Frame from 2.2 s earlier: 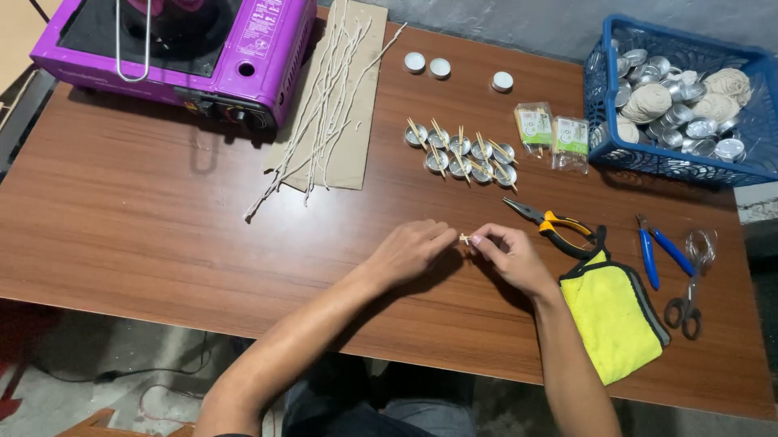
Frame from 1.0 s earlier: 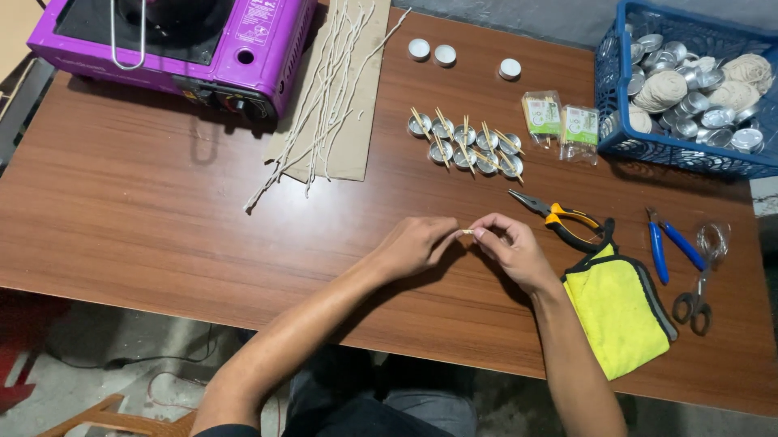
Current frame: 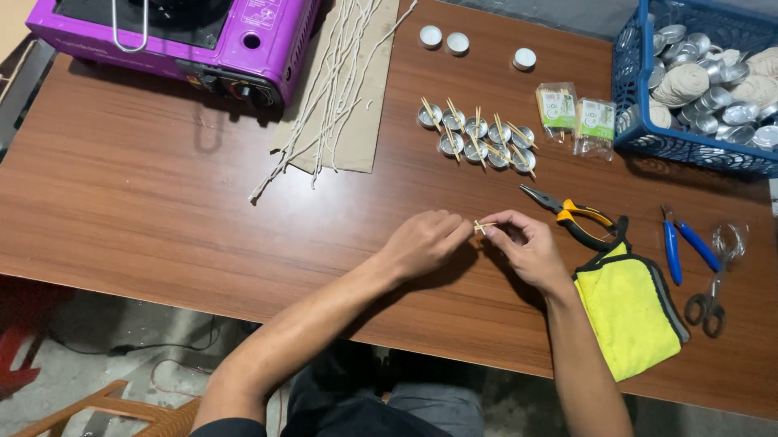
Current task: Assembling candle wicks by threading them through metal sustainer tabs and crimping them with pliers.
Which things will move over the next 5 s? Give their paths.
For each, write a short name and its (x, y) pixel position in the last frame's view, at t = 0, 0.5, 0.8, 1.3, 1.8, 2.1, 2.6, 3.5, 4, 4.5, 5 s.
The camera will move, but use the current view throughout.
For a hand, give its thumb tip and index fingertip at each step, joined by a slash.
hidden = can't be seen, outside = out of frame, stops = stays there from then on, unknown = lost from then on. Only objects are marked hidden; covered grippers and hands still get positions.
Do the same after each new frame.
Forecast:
toothpick pair holding a short wick: (479, 227) (482, 232) (480, 226) (479, 227) (480, 227) (480, 230) (481, 229) (484, 227) (486, 229) (476, 211) (475, 210)
left hand: (461, 234)/(460, 235) (468, 238)/(465, 236) (467, 232)/(465, 235) (472, 231)/(461, 239) (472, 235)/(460, 240) (469, 234)/(466, 239) (470, 233)/(471, 236) (467, 231)/(465, 236) (469, 235)/(466, 239) (468, 217)/(461, 225) (466, 216)/(462, 223)
right hand: (482, 228)/(478, 220) (488, 235)/(487, 235) (489, 227)/(484, 220) (489, 231)/(482, 229) (486, 227)/(479, 228) (490, 230)/(483, 236) (491, 227)/(482, 229) (487, 235)/(485, 224) (486, 231)/(484, 223) (558, 228)/(590, 216) (575, 215)/(586, 218)

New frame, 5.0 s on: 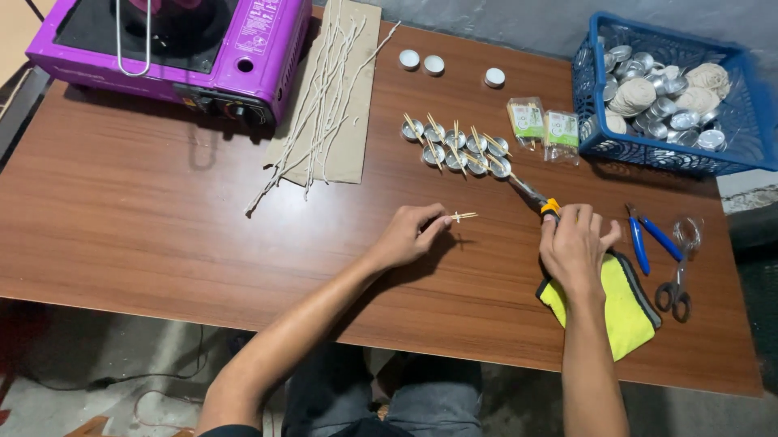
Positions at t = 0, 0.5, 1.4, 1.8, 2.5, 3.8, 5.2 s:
yellow and black needle-nose pliers: (548, 208) (570, 214) (567, 205) (567, 205) (567, 205) (615, 186) (477, 264)
left hand: (451, 221)/(447, 228) (449, 226)/(453, 231) (446, 225)/(451, 232) (444, 224)/(450, 229) (444, 222)/(446, 240) (438, 215)/(439, 233) (436, 210)/(436, 230)
right hand: (550, 218)/(560, 220) (568, 224)/(578, 225) (467, 224)/(464, 225) (465, 223)/(460, 228) (462, 222)/(458, 227) (610, 199)/(639, 184) (485, 273)/(464, 273)

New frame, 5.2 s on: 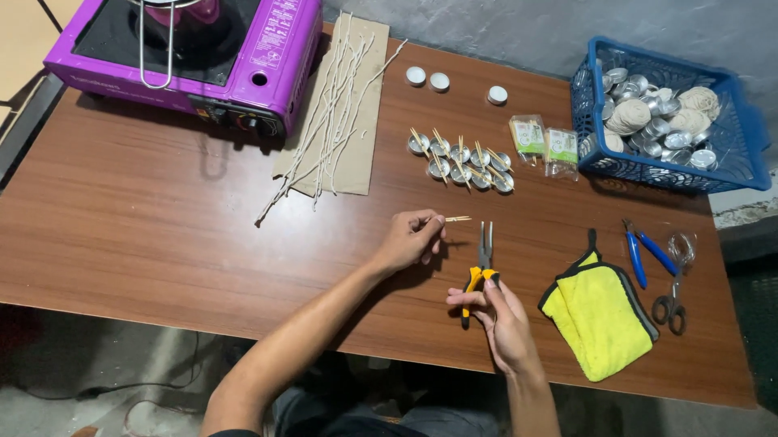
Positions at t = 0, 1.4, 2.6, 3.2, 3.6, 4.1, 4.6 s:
toothpick pair holding a short wick: (452, 218) (453, 221) (454, 224) (451, 218) (452, 227) (451, 231) (453, 237)
yellow and black needle-nose pliers: (484, 272) (463, 262) (463, 262) (469, 258) (524, 249) (516, 241) (504, 253)
right hand: (491, 281)/(470, 281) (470, 267)/(453, 282) (471, 267)/(449, 276) (480, 266)/(472, 271) (525, 266)/(515, 268) (509, 256)/(522, 257) (496, 267)/(514, 267)

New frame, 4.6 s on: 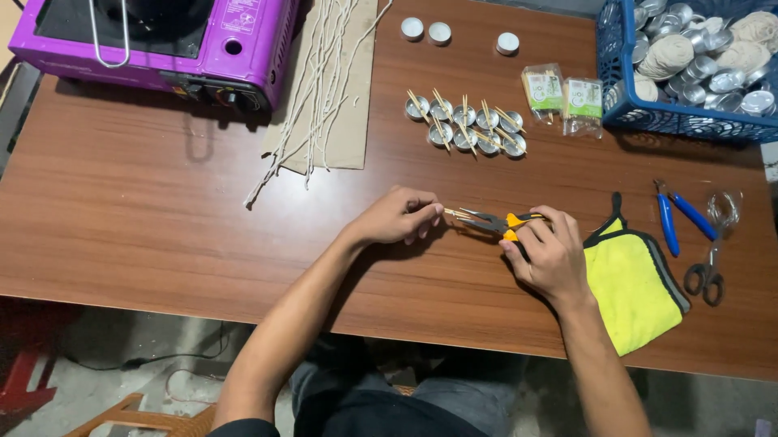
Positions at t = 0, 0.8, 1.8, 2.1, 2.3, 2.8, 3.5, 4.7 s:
yellow and black needle-nose pliers: (509, 227) (505, 229) (505, 230) (506, 230) (507, 231) (508, 232) (518, 227) (548, 194)
left hand: (438, 208)/(435, 227) (441, 211)/(437, 228) (445, 213)/(440, 231) (446, 214)/(441, 232) (446, 214)/(442, 232) (447, 213)/(444, 233) (442, 211)/(440, 231) (451, 210)/(450, 228)
right hand: (502, 242)/(522, 240) (500, 242)/(517, 240) (499, 244)/(519, 246) (499, 245)/(520, 241) (496, 244)/(518, 241) (497, 243)/(520, 242) (513, 237)/(535, 243) (462, 216)/(465, 208)

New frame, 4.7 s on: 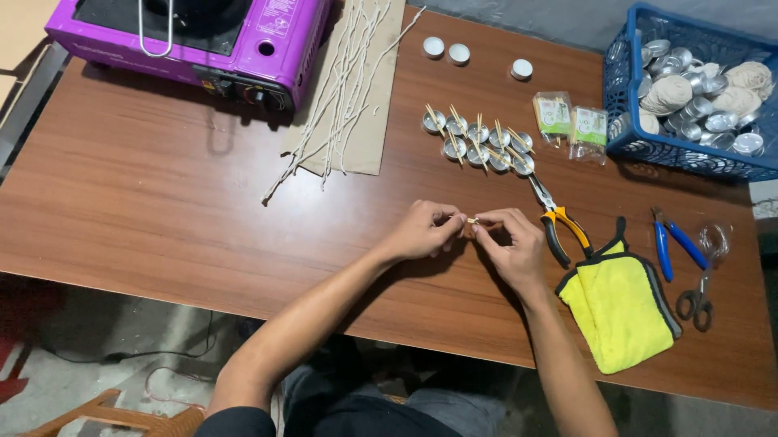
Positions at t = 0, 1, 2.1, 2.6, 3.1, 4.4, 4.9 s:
right hand: (472, 228)/(476, 221) (479, 224)/(474, 222) (476, 222)/(476, 218) (481, 226)/(480, 220) (567, 196)/(577, 175) (490, 224)/(489, 214) (490, 227)/(489, 217)

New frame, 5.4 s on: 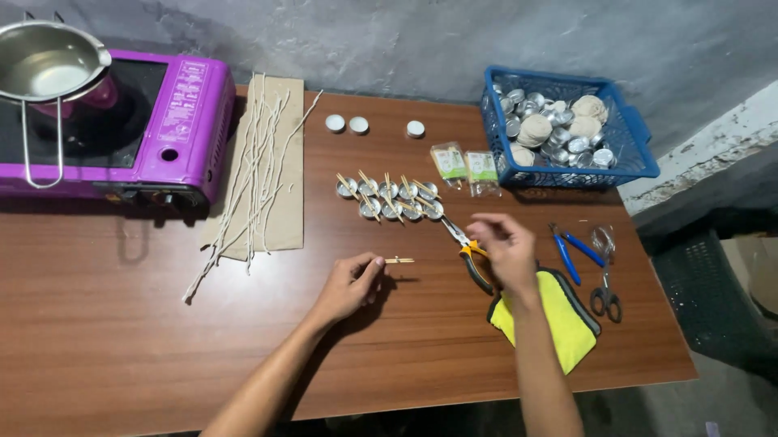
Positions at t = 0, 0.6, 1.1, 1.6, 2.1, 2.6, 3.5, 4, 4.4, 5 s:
empty aluminum tealight cup: hidden hidden hidden hidden hidden (599, 150) (400, 251) (402, 251) (405, 249) (408, 249)
left hand: (381, 259)/(389, 277) (383, 257)/(387, 275) (384, 258)/(386, 278) (385, 260)/(389, 277) (384, 259)/(388, 276) (384, 260)/(390, 276) (383, 257)/(388, 267) (381, 253)/(387, 260) (379, 251)/(385, 256) (354, 239)/(367, 247)
right hand: (474, 227)/(473, 216) (564, 157)/(569, 152) (555, 150)/(573, 133) (555, 148)/(547, 160) (543, 144)/(559, 166) (584, 142)/(590, 131) (408, 259)/(404, 252) (418, 255)/(413, 250) (421, 252)/(417, 246) (409, 259)/(413, 238)

